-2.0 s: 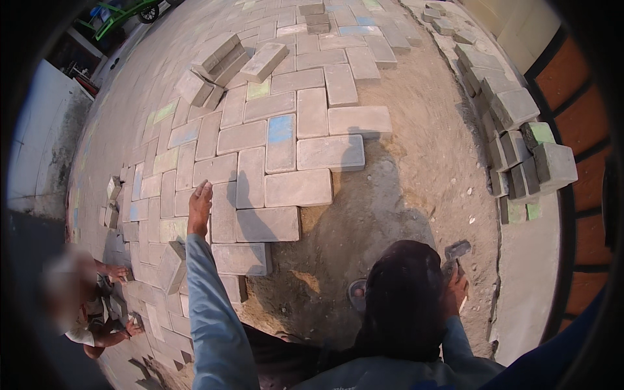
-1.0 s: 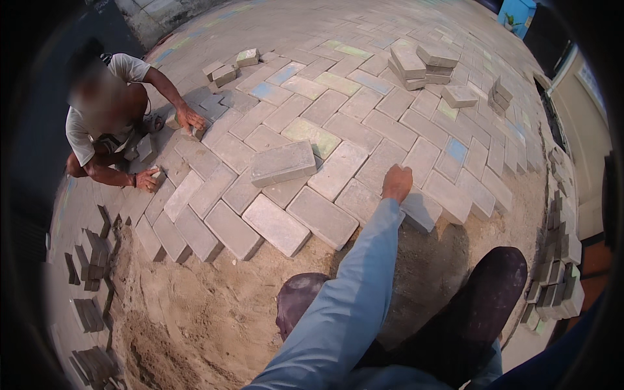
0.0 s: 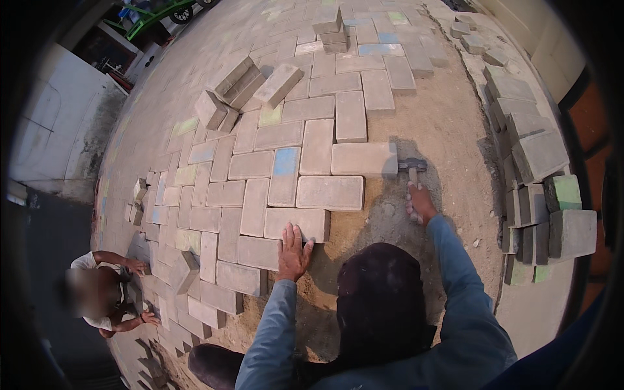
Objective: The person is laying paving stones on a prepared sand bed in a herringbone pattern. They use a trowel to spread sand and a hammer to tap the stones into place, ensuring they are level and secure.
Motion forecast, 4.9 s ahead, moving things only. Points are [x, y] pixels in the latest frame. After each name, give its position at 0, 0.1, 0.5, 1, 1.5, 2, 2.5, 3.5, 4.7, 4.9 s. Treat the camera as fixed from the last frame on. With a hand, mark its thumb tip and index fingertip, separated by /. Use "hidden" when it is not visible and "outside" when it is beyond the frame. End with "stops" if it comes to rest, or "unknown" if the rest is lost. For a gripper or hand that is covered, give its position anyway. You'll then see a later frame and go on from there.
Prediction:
small sledge hammer with wooden handle: [413, 173] [408, 171] [377, 125] [424, 139] [431, 147] [435, 148] [436, 147] [410, 176] hidden hidden
left hand: [310, 244]/[293, 228] [307, 246]/[290, 230] [305, 247]/[288, 230] [312, 170]/[306, 159] [360, 119]/[353, 97] [358, 121]/[349, 99] [375, 150]/[358, 131] [357, 202]/[347, 178] [333, 137]/[310, 130] [328, 141]/[306, 133]
right hand: [413, 184]/[412, 191] [411, 181]/[410, 188] [378, 134]/[382, 142] [422, 150]/[424, 155] [430, 163]/[438, 167] [432, 163]/[441, 165] [433, 161]/[443, 161] [411, 191]/[414, 196] [344, 80]/[347, 72] [334, 86]/[340, 80]

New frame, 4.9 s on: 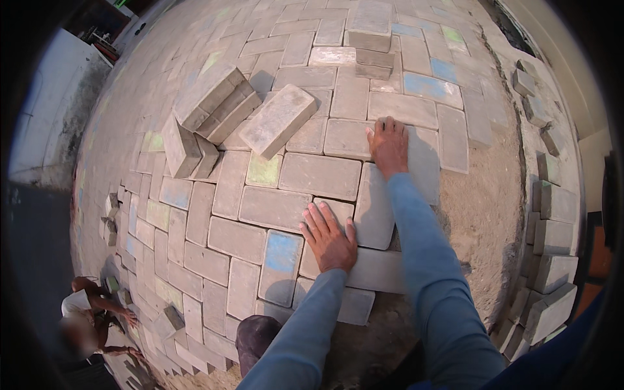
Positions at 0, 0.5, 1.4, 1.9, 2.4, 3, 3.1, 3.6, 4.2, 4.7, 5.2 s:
grey rectangular paving stone: [278, 121] [278, 121] [278, 121] [278, 121] [278, 121] [278, 121] [278, 121] [278, 121] [278, 121] [284, 122] [406, 181]
right hand: [370, 130]/[380, 124] [358, 125]/[367, 123] [398, 97]/[404, 97] [391, 103]/[397, 100] [385, 101]/[388, 99] [454, 135]/[463, 133] [465, 151]/[470, 157] [465, 154]/[470, 164] [437, 177]/[439, 171] [290, 137]/[260, 114] [419, 223]/[426, 158]

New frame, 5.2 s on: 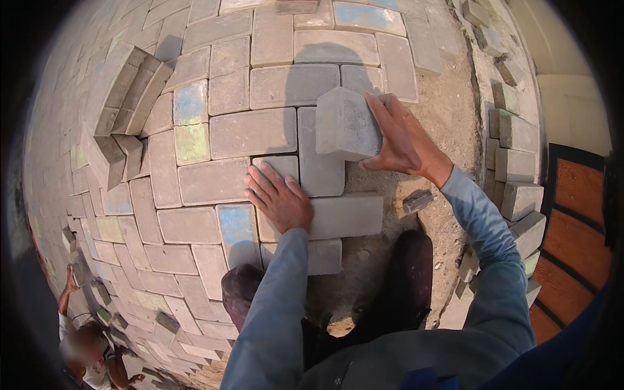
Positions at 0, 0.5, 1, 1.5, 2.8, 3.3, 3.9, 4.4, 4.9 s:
small sledge hammer with wooden handle: [417, 202] [417, 202] [417, 202] [418, 206] [390, 202] [410, 195] [390, 78] [422, 103] [444, 123]
grey rectangular paving stone: [348, 125] [386, 173] [385, 174] [380, 173] stops
right hand: [370, 166]/[368, 96] [387, 191]/[381, 146] [357, 182]/[351, 162] [419, 225]/[422, 219] [392, 233]/[394, 214] [409, 225]/[409, 211] [398, 105]/[405, 86] [413, 82]/[416, 74] [314, 34]/[323, 34]

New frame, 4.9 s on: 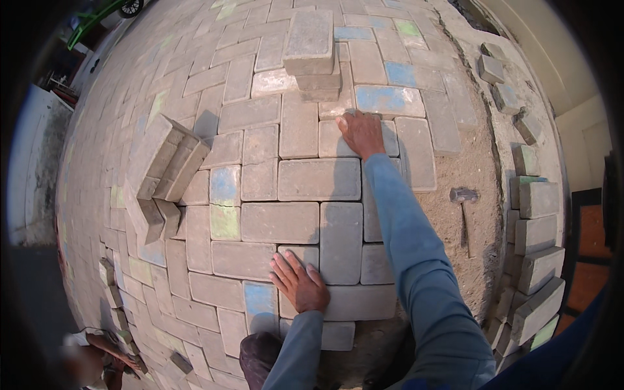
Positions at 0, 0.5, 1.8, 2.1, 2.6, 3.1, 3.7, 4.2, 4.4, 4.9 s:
small sledge hammer with wooden handle: [463, 205] [463, 205] [463, 205] [463, 205] [463, 205] [463, 205] [463, 205] [476, 209] [500, 198] [491, 230]
grey rectangular paving stone: [309, 41] [309, 41] [336, 90] [441, 197] [440, 216] stops
right hand: [339, 121]/[348, 119] [338, 122]/[345, 122] [333, 106]/[362, 70] [436, 221]/[463, 173] [450, 238]/[439, 195] [443, 236]/[431, 195] [458, 228]/[473, 215] [472, 249]/[481, 235] [487, 235]/[497, 224] [448, 218]/[438, 195]

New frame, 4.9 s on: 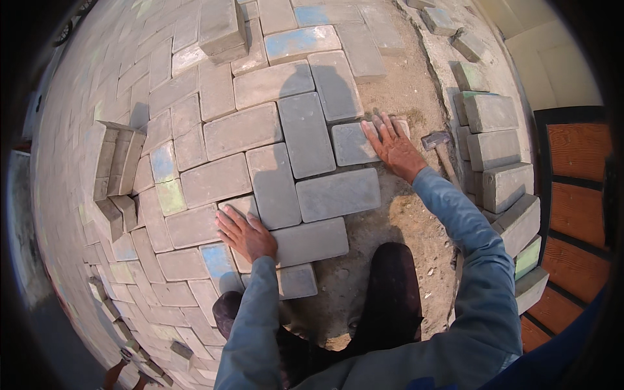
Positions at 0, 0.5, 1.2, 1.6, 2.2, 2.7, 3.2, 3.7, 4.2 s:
grey rectangular paving stone: [338, 194] [338, 194] [338, 194] [332, 196] [331, 194] [331, 197] [318, 189] stops
right hand: [386, 142]/[366, 120] [386, 149]/[358, 116] [371, 155]/[351, 131] [356, 200]/[336, 178] [353, 210]/[339, 174] [352, 211]/[333, 186] [285, 108]/[287, 100] [285, 106]/[290, 102] [229, 127]/[233, 114]

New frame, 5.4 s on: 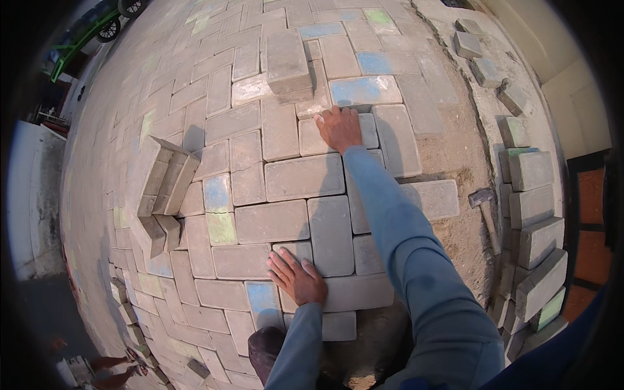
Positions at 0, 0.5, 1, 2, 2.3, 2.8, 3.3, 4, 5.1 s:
right hand: [316, 120]/[326, 120] [377, 112]/[380, 107] [377, 114]/[381, 111] [446, 196]/[457, 185] [429, 230]/[443, 221] [445, 309]/[453, 296] [435, 335]/[440, 329] [446, 335]/[450, 329] [390, 102]/[386, 92]

